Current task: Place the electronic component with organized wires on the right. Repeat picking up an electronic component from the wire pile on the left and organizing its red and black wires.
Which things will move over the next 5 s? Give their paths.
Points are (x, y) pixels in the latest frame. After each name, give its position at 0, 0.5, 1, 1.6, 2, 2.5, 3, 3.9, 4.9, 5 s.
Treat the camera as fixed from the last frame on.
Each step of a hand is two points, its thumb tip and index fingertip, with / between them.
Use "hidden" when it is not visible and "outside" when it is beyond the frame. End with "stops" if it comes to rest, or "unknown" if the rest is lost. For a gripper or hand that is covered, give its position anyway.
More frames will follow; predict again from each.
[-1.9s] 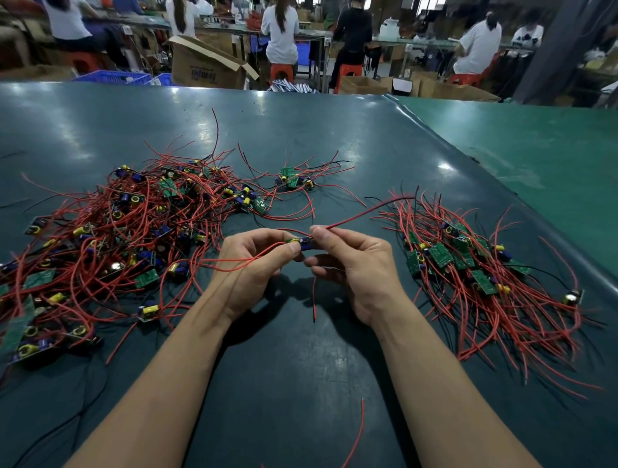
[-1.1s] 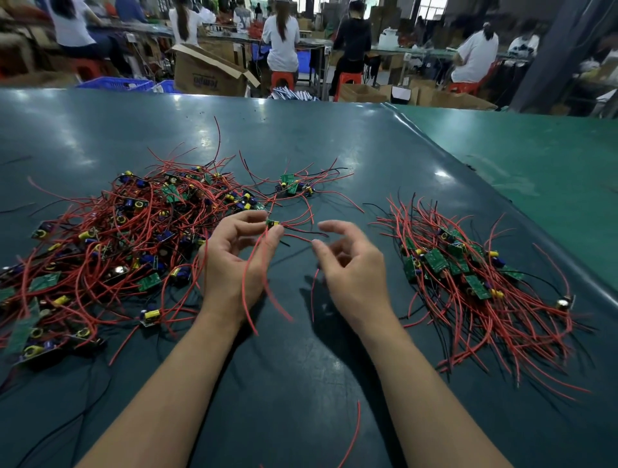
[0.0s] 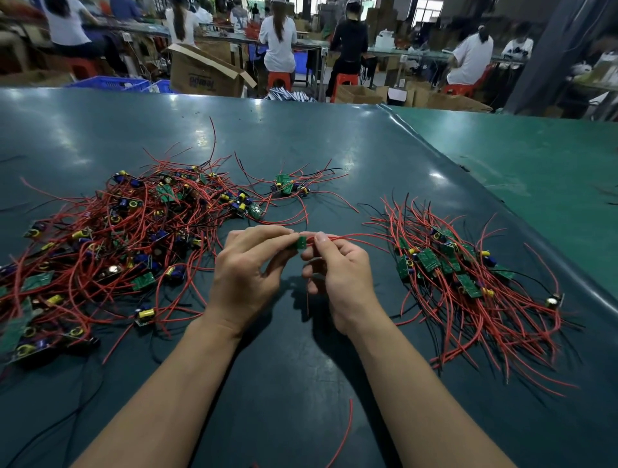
small green circuit board with red and black wires: (300, 242) (300, 239) (278, 221) (356, 214) hidden hidden hidden hidden hidden hidden
left hand: (290, 247)/(293, 235) (293, 247)/(292, 236) (278, 231)/(272, 215) (266, 227)/(265, 221) (261, 225)/(261, 219) (208, 258)/(187, 233) (214, 237)/(199, 237) (225, 224)/(210, 219) (304, 269)/(296, 242) (308, 272)/(296, 241)
right hand: (316, 233)/(303, 241) (374, 220)/(353, 223) (323, 219)/(299, 237) (347, 215)/(342, 228) (420, 231)/(396, 232) (373, 214)/(333, 239) (372, 217)/(330, 246) (349, 220)/(323, 251) (337, 230)/(337, 249) (338, 234)/(342, 253)

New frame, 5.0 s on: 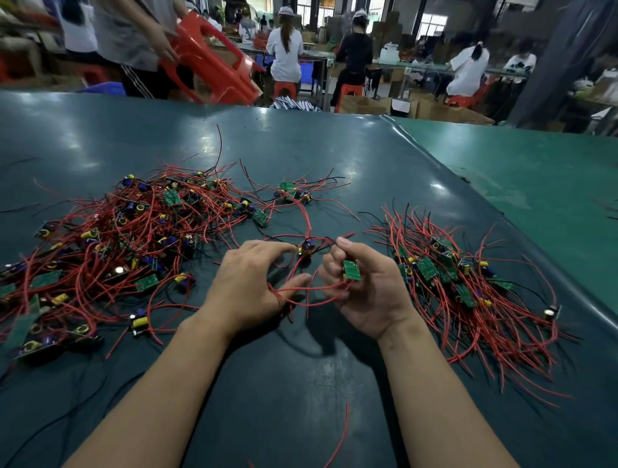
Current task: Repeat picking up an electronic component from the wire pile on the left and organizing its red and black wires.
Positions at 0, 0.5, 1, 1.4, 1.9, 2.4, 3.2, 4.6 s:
small green circuit board with red and black wires: (351, 271) (402, 287) (375, 262) (329, 232) (347, 229) (346, 224) (300, 239) (318, 274)
small circuit board with yellow and blue parts and wires: (307, 248) (300, 259) (324, 285) (300, 277) (276, 269) (247, 235) (235, 240) (235, 240)
left hand: (307, 278)/(297, 247) (239, 248)/(233, 225) (316, 285)/(332, 272) (228, 241)/(222, 218) (230, 257)/(230, 229) (279, 262)/(257, 249) (301, 242)/(301, 238) (329, 283)/(330, 272)
right hand: (337, 242)/(340, 260) (362, 235)/(361, 252) (369, 239)/(356, 228) (341, 240)/(340, 228) (359, 235)/(367, 225) (368, 228)/(370, 222) (323, 240)/(315, 233) (379, 226)/(381, 236)

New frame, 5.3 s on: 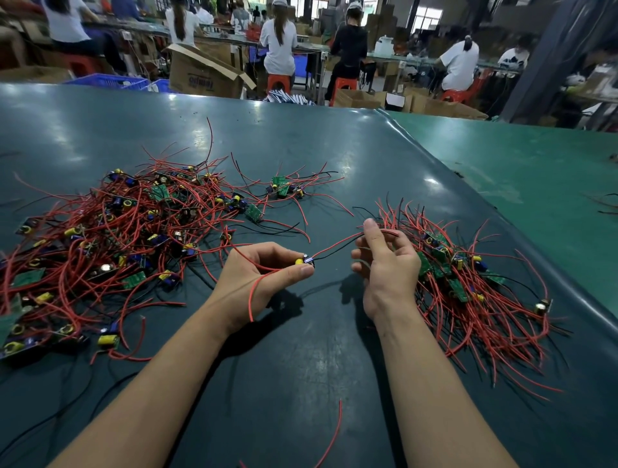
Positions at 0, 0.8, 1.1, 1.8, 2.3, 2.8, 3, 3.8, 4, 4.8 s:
small green circuit board with red and black wires: (305, 262) (304, 259) (303, 259) (271, 229) (293, 264) (299, 287) (301, 293) (300, 280) (298, 288) (320, 257)
right hand: (366, 220)/(371, 233) (317, 238)/(313, 242) (331, 232)/(330, 238) (360, 239)/(355, 266) (298, 243)/(298, 269) (329, 234)/(315, 244) (351, 227)/(341, 239) (305, 251)/(302, 262) (330, 234)/(324, 242) (286, 268)/(293, 301)

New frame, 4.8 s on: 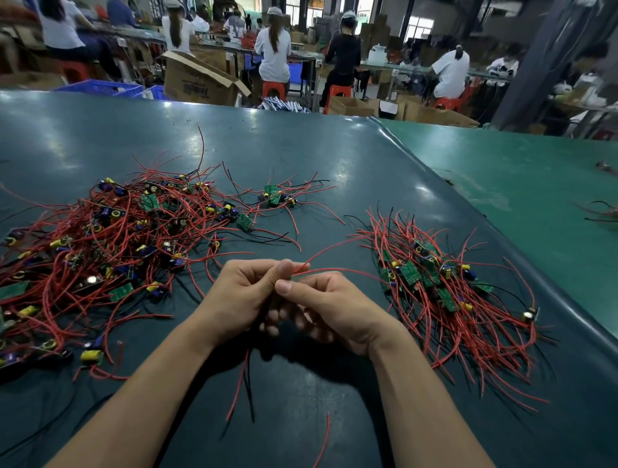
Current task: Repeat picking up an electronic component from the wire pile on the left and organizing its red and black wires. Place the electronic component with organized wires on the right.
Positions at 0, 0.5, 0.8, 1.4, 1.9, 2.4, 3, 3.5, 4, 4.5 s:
small green circuit board with red and black wires: (309, 268) (324, 249) (420, 234) (420, 248) stops
small green circuit board with red and black wires: hidden hidden hidden hidden hidden (168, 248) (162, 229) (223, 240) (292, 252) (295, 260)
left hand: (290, 263)/(310, 268) (274, 258)/(294, 250) (239, 238)/(253, 229) (197, 239)/(187, 228) (164, 248)/(155, 238) (169, 260)/(157, 238) (158, 235)/(152, 220) (286, 264)/(306, 249) (283, 261)/(287, 255) (285, 266)/(284, 254)
right hand: (275, 280)/(281, 313) (310, 244)/(310, 271) (404, 223)/(387, 242) (311, 245)/(303, 270) (310, 247)/(302, 270) (307, 249)/(299, 273) (306, 249)/(299, 273) (297, 242)/(285, 254) (295, 259)/(289, 248) (300, 256)/(300, 248)

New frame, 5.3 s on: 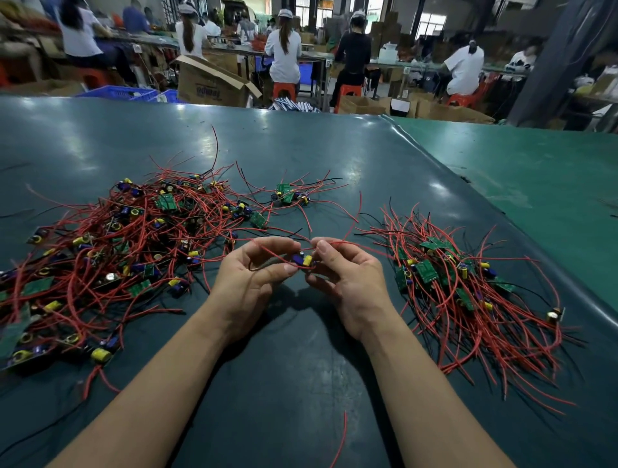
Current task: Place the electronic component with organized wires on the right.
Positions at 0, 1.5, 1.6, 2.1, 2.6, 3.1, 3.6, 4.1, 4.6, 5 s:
small green circuit board with red and black wires: (302, 260) (308, 264) (308, 264) (308, 258) (300, 264) (295, 259) (298, 260) (303, 265) (293, 259) (277, 238)
left hand: (293, 270)/(292, 244) (296, 256)/(304, 258) (306, 271)/(312, 258) (310, 265)/(306, 254) (295, 249)/(302, 257) (309, 270)/(303, 251) (313, 273)/(310, 252) (317, 280)/(315, 255) (308, 271)/(303, 249) (287, 250)/(279, 229)
right hand: (316, 244)/(312, 244) (319, 257)/(321, 252) (319, 257)/(321, 254) (315, 250)/(320, 249) (308, 257)/(304, 254) (319, 251)/(310, 258) (372, 235)/(366, 234) (381, 242)/(386, 250) (311, 249)/(306, 252) (364, 241)/(357, 245)

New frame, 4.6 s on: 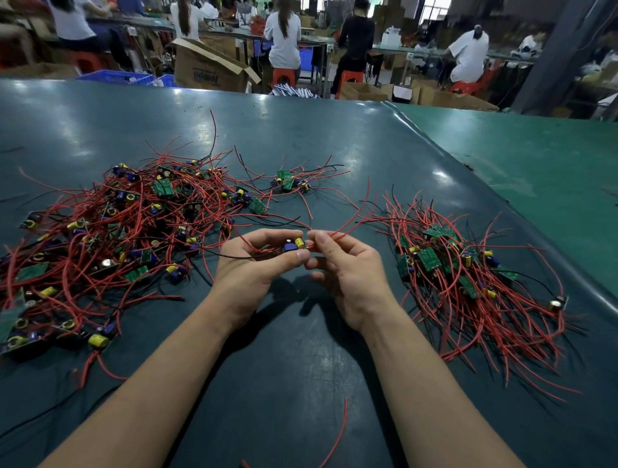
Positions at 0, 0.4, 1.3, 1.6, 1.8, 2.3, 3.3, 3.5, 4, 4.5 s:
small green circuit board with red and black wires: (294, 245) (277, 224) (302, 268) (301, 275) (300, 281) (301, 289) (300, 287) (299, 260) (311, 253) (446, 225)
left hand: (308, 258)/(304, 235) (287, 236)/(279, 215) (306, 241)/(324, 266) (319, 258)/(324, 283) (313, 262)/(323, 291) (316, 272)/(322, 300) (313, 265)/(322, 293) (302, 239)/(324, 253) (311, 242)/(331, 244) (257, 222)/(276, 210)
right hand: (312, 235)/(307, 238) (366, 228)/(358, 232) (306, 242)/(300, 246) (331, 227)/(330, 230) (351, 218)/(347, 224) (367, 217)/(369, 225) (360, 219)/(356, 227) (348, 215)/(336, 237) (294, 255)/(299, 277) (434, 209)/(412, 217)

